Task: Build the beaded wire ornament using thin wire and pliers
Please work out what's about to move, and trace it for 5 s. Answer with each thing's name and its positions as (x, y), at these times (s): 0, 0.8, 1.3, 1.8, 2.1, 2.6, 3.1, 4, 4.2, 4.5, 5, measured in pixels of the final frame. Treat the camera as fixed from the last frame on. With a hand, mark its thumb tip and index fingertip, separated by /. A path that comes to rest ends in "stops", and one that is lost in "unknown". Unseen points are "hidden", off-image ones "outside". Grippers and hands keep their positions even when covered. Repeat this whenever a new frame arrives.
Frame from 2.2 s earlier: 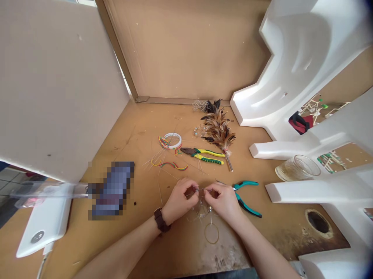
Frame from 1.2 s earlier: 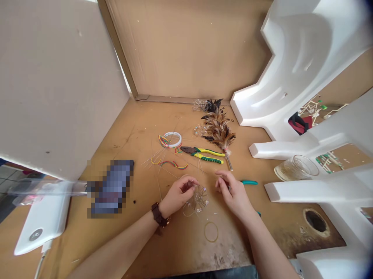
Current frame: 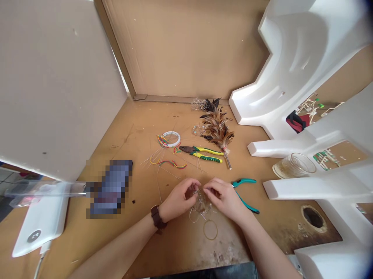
beaded wire ornament: (199, 205) (196, 200) (196, 200) (197, 202) (196, 201) (200, 199) (202, 196) (197, 197) (196, 202) (195, 205) (194, 209)
left hand: (198, 195)/(201, 187) (194, 185)/(195, 184) (194, 184)/(195, 183) (193, 185)/(195, 184) (193, 186)/(195, 185) (194, 189)/(199, 185) (195, 197)/(205, 189) (195, 190)/(199, 193) (194, 185)/(198, 190) stops
right hand: (207, 190)/(203, 192) (204, 192)/(201, 188) (206, 188)/(202, 187) (207, 189)/(202, 187) (205, 189)/(201, 188) (209, 189)/(206, 185) (210, 191)/(206, 185) (207, 191)/(201, 189) (206, 192)/(201, 191) (203, 194)/(198, 195) (202, 195)/(197, 197)

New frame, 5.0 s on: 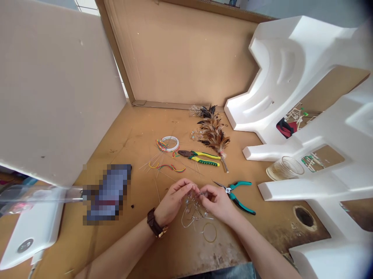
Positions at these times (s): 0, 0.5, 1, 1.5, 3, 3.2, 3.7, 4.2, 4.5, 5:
beaded wire ornament: (194, 210) (194, 218) (195, 218) (196, 222) (194, 225) (195, 225) (194, 226) (195, 225) (194, 224) (199, 202)
teal-handled needle-nose pliers: (234, 192) (234, 192) (234, 192) (236, 197) (233, 210) (233, 210) (233, 212) (235, 210) (232, 210) (235, 201)
left hand: (192, 185)/(195, 191) (197, 191)/(199, 198) (196, 190)/(196, 196) (198, 194)/(198, 199) (200, 197)/(200, 203) (200, 197)/(199, 204) (201, 198)/(200, 205) (198, 197)/(199, 203) (198, 195)/(199, 201) (196, 187)/(197, 189)
right hand: (201, 197)/(197, 199) (204, 206)/(201, 203) (242, 211)/(237, 185) (241, 208)/(240, 195) (246, 220)/(237, 215) (246, 219)/(235, 214) (246, 221)/(239, 218) (247, 221)/(242, 218) (246, 220)/(241, 218) (245, 210)/(236, 206)

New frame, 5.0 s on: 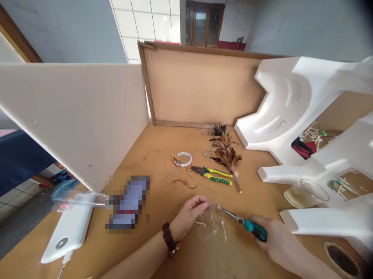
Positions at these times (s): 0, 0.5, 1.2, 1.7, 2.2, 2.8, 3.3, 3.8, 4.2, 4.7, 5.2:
beaded wire ornament: (211, 221) (210, 224) (212, 223) (213, 223) (215, 224) (213, 224) (213, 226) (214, 225) (214, 226) (215, 227) (216, 230)
teal-handled needle-nose pliers: (249, 226) (248, 229) (248, 229) (253, 229) (240, 223) (241, 231) (240, 223) (239, 223) (239, 224) (240, 226) (241, 229)
left hand: (208, 204)/(209, 206) (208, 205)/(210, 210) (210, 207)/(212, 212) (211, 209)/(213, 213) (212, 212)/(213, 214) (212, 212)/(211, 214) (210, 215)/(209, 216) stops
right hand: (261, 237)/(250, 232) (253, 236)/(247, 226) (254, 238)/(246, 225) (260, 240)/(252, 227) (249, 233)/(242, 223) (246, 235)/(241, 221) (251, 228)/(241, 215) (247, 232)/(240, 218) (248, 231)/(240, 217) (249, 233)/(242, 222) (252, 238)/(245, 228)

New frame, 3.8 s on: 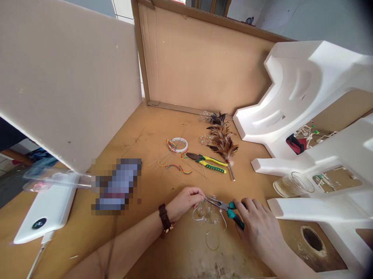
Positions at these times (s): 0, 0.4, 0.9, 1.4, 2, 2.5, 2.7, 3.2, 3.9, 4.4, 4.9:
beaded wire ornament: (208, 211) (209, 211) (209, 212) (209, 215) (207, 214) (208, 208) (210, 208) (211, 193) (208, 192) stops
teal-handled needle-nose pliers: (231, 209) (230, 210) (231, 211) (232, 214) (234, 216) (237, 204) (235, 202) (246, 194) stops
left hand: (205, 199)/(205, 202) (205, 199)/(204, 202) (205, 199)/(205, 204) (206, 200)/(205, 203) (205, 199)/(204, 203) (205, 195)/(203, 200) (207, 196)/(204, 201) (205, 193)/(202, 192) (196, 180)/(198, 192) (200, 185)/(199, 196) (201, 186)/(198, 196)
right hand: (239, 217)/(234, 205) (240, 217)/(234, 204) (241, 219)/(235, 208) (244, 223)/(237, 214) (247, 227)/(239, 216) (236, 208)/(238, 200) (233, 204)/(232, 194) (219, 206)/(224, 182) (217, 190)/(216, 183) (217, 191)/(217, 184) (220, 191)/(218, 183)

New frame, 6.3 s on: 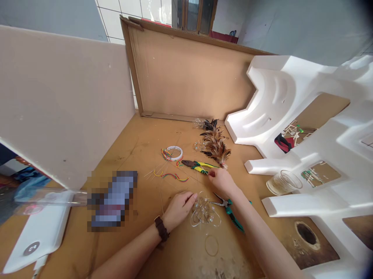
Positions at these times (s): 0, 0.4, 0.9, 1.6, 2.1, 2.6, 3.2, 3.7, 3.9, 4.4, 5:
teal-handled needle-nose pliers: (230, 208) (230, 208) (230, 208) (230, 208) (230, 208) (230, 208) (230, 208) (230, 208) (232, 211) (256, 197) (260, 191)
short thin wire piece: (206, 174) (203, 175) (210, 173) (213, 167) (214, 166) (214, 166) (217, 179) (219, 173) (220, 175) (219, 175) (222, 187)
left hand: (197, 195)/(195, 206) (200, 181)/(204, 180) (209, 174)/(209, 177) (215, 166)/(209, 168) (214, 164)/(210, 167) (215, 165)/(210, 167) (218, 179)/(217, 181) (219, 173)/(216, 175) (220, 175)/(218, 177) (217, 175)/(217, 180) (222, 183)/(222, 191)
right hand: (211, 176)/(208, 177) (209, 179)/(205, 181) (212, 175)/(211, 176) (215, 168)/(214, 170) (217, 167)/(215, 167) (217, 168)/(215, 169) (218, 183)/(218, 185) (236, 226)/(231, 198) (241, 226)/(234, 206) (262, 206)/(255, 192) (268, 187)/(256, 179)

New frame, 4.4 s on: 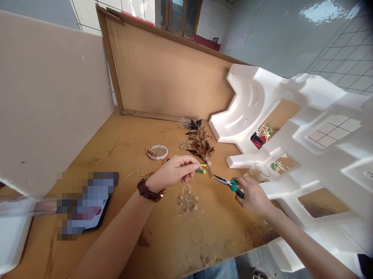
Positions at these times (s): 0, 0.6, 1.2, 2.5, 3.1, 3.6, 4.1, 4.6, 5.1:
teal-handled needle-nose pliers: (234, 185) (236, 178) (237, 180) (247, 183) (244, 181) (235, 178) (232, 178) stops
short thin wire piece: (202, 167) (204, 178) (204, 180) (210, 177) (206, 171) (203, 176) (201, 178) (201, 179) (202, 181)
left hand: (200, 166)/(200, 172) (205, 173)/(205, 181) (205, 174)/(204, 182) (206, 174)/(199, 180) (206, 167)/(197, 174) (207, 169)/(197, 177) (208, 170)/(197, 178) (209, 171)/(198, 178) (208, 174)/(197, 180)
right hand: (239, 193)/(233, 182) (242, 175)/(233, 169) (241, 176)/(234, 170) (253, 186)/(247, 185) (250, 179)/(241, 170) (247, 172)/(233, 168) (242, 173)/(230, 168) (243, 172)/(230, 169) (238, 177)/(230, 171)

